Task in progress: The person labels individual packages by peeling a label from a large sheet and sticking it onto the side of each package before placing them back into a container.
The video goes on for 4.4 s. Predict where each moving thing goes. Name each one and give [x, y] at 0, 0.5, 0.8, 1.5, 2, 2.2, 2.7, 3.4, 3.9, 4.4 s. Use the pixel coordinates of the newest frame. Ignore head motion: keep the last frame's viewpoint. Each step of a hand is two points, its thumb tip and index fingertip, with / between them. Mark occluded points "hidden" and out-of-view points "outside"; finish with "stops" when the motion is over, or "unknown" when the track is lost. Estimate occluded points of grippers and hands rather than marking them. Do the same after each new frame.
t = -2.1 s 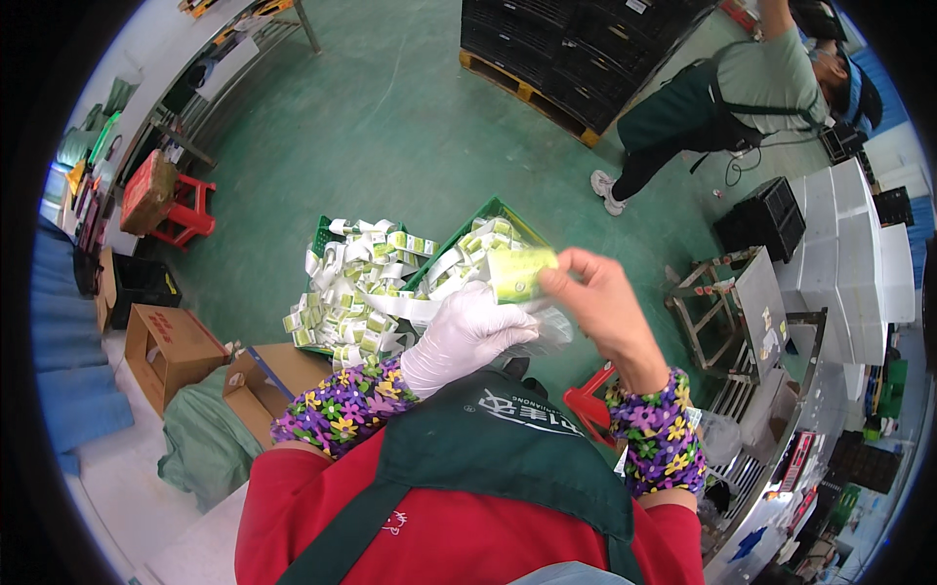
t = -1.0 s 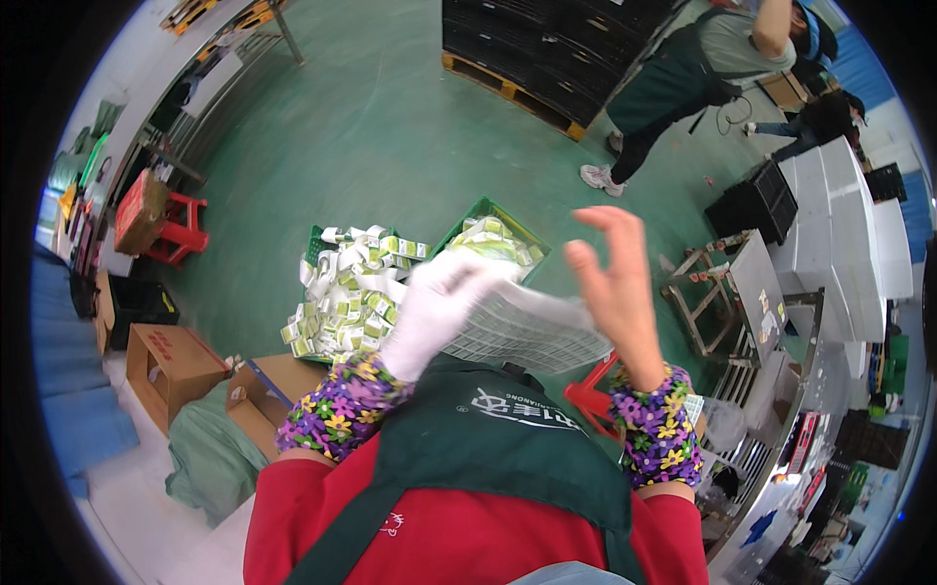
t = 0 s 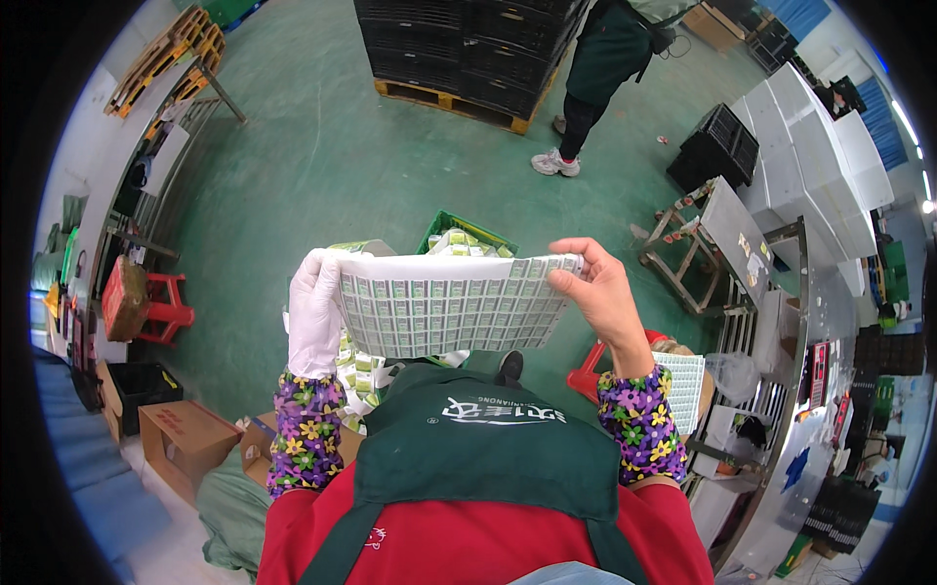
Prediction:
large sheet of small stickers: [454, 303] [466, 308] [467, 315] [464, 309] [523, 314] [520, 343] [483, 311] [494, 306] [503, 309] [486, 311]
long strip of green and white package labels: [362, 249] hidden hidden hidden [457, 250] [447, 239] [437, 276] [442, 277] [451, 259] [446, 277]
left hand: [332, 257]/[350, 259] [374, 275]/[377, 262] [373, 273]/[377, 260] [371, 259]/[380, 256] [486, 329]/[490, 311] [479, 331]/[479, 316] [470, 326]/[472, 309] [471, 322]/[469, 299] [479, 339]/[477, 326] [467, 327]/[474, 300]
right hand: [550, 272]/[552, 245] [563, 258]/[567, 261] [574, 263]/[580, 260] [568, 278]/[567, 274] [468, 173]/[465, 183] [480, 163]/[483, 172] [470, 268]/[495, 266] [483, 252]/[485, 238] [465, 240]/[476, 249] [473, 266]/[475, 235]

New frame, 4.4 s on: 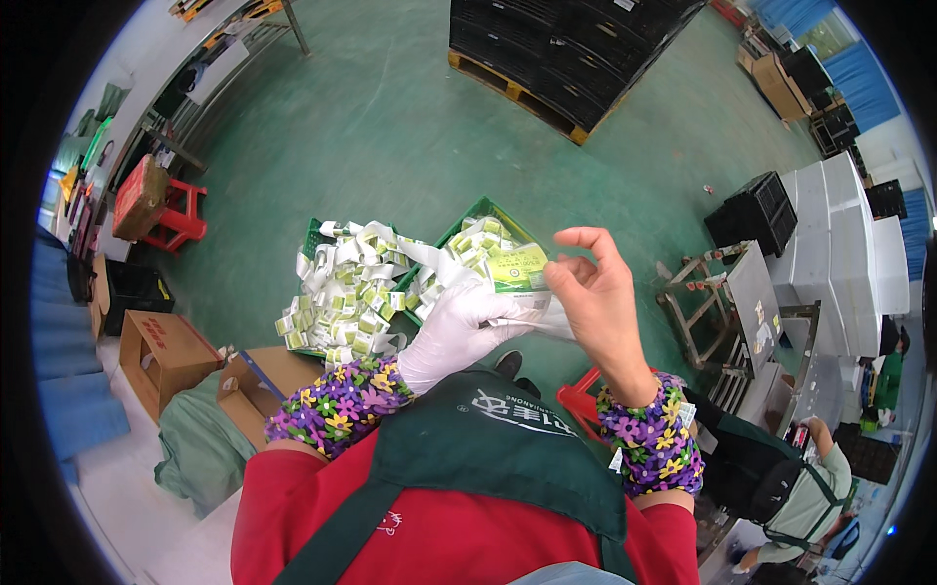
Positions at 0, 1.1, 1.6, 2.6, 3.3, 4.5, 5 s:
large sheet of small stickers: [545, 317] [546, 301] [556, 327] [561, 308] [558, 319] [567, 299] [554, 350]
long strip of green and white package labels: [515, 273] [486, 235] [506, 249] hidden hidden [516, 255] [501, 251]
left hand: [520, 328]/[536, 304] [504, 286]/[510, 271] [519, 322]/[528, 298] [478, 239]/[481, 236] [474, 235]/[470, 235] [527, 312]/[533, 296] [521, 319]/[518, 308]
right hand: [548, 272]/[556, 242] [658, 285]/[680, 257] [582, 244]/[582, 237] [644, 328]/[678, 291] [651, 312]/[648, 323] [621, 250]/[617, 256] [566, 236]/[565, 250]

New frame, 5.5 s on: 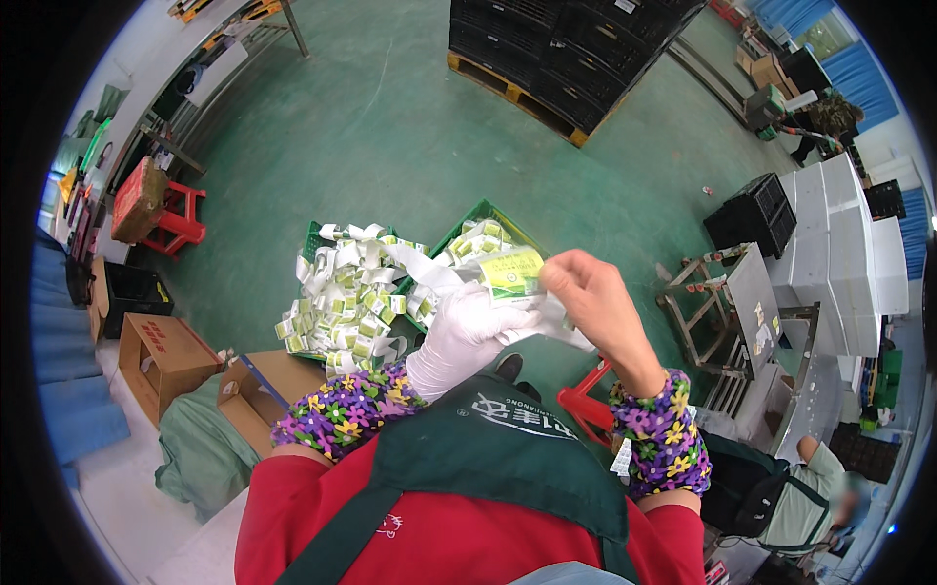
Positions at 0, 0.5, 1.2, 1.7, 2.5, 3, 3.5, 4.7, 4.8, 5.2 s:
large sheet of small stickers: [553, 325] [556, 344] [577, 358] [539, 333] [545, 315] [541, 326] [538, 300] [542, 312] [538, 314] [548, 345]
long strip of green and white package labels: [511, 275] [510, 279] [545, 241] [511, 288] [478, 248] [473, 243] [468, 237] [512, 264] [510, 260] [562, 245]
left hand: [523, 332]/[533, 320] [531, 326]/[534, 302] [537, 346]/[540, 329] [526, 332]/[538, 316] [491, 270]/[493, 252] [466, 255]/[467, 246] [482, 253]/[483, 241] [532, 322]/[532, 310] [530, 325]/[531, 311] [531, 341]/[532, 327]
right hand: [542, 269]/[552, 280] [560, 266]/[560, 249] [593, 223]/[583, 220] [543, 280]/[546, 257] [617, 323]/[639, 294] [618, 322]/[624, 318] [626, 309]/[633, 298] [549, 268]/[550, 283] [544, 274]/[551, 283] [598, 203]/[590, 209]

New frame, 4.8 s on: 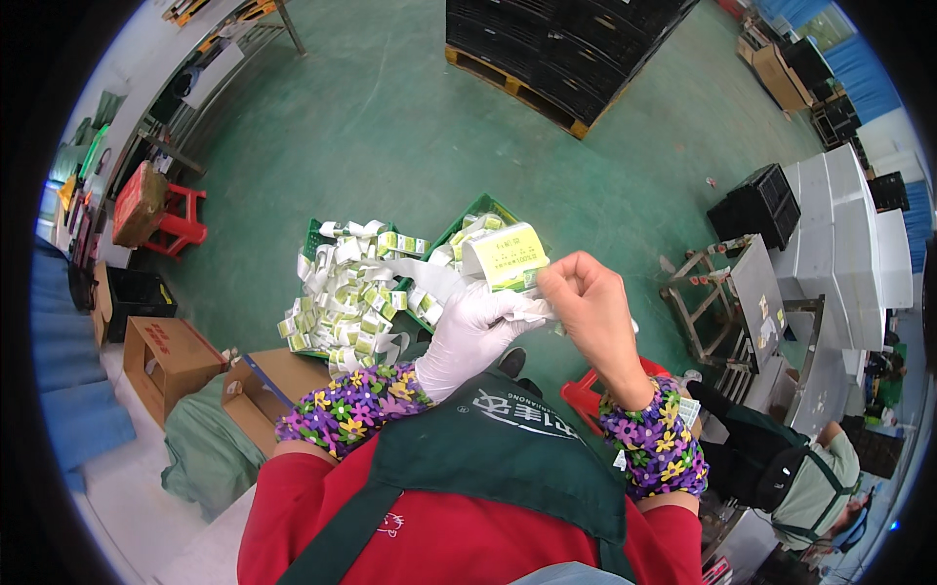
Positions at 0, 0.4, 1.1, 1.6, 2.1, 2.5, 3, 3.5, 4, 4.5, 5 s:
large sheet of small stickers: [537, 313] [548, 345] [553, 326] [553, 343] [534, 327] [543, 324] [548, 332] [551, 361] [558, 321] [538, 320] [552, 371]
long strip of green and white package labels: [508, 259] [560, 243] [528, 274] [516, 281] [488, 249] [491, 250] [484, 250] [516, 249] [523, 270] [513, 279] [554, 258]
left hand: [529, 325]/[530, 311] [531, 340]/[532, 327] [529, 338]/[533, 328] [533, 330]/[538, 313] [510, 283]/[515, 269] [499, 270]/[491, 264] [508, 284]/[510, 260] [531, 329]/[517, 318] [534, 345]/[530, 329] [535, 332]/[530, 318] [533, 352]/[520, 345]
right hand: [542, 273]/[550, 282] [596, 199]/[589, 205] [538, 266]/[540, 274] [549, 271]/[555, 241] [563, 304]/[577, 260] [589, 326]/[599, 311] [603, 252]/[602, 256] [578, 233]/[575, 244] [540, 258]/[543, 268] [542, 274]/[547, 253] [595, 212]/[587, 212]

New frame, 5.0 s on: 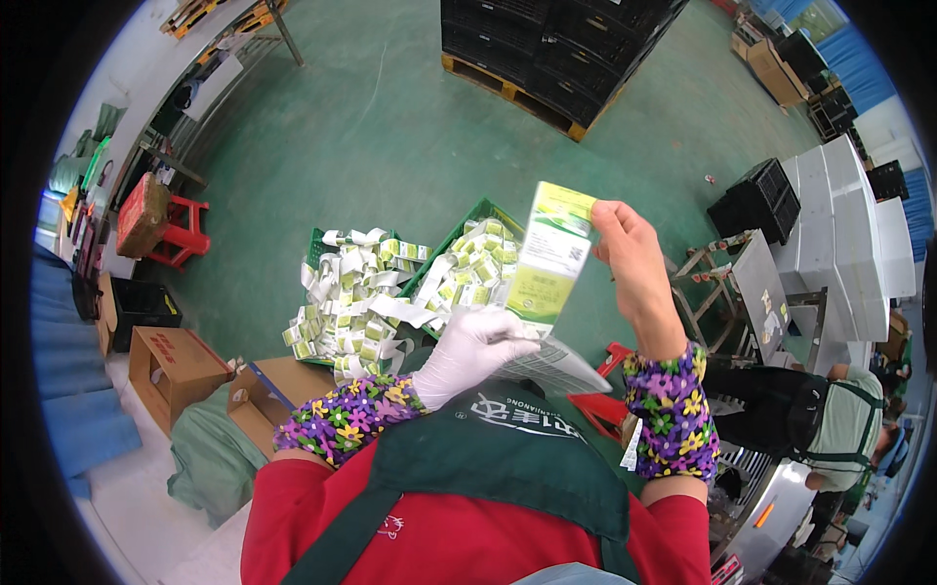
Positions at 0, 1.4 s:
large sheet of small stickers: [553, 367] [571, 342]
right hand: [591, 207]/[583, 208] [577, 180]/[575, 189]

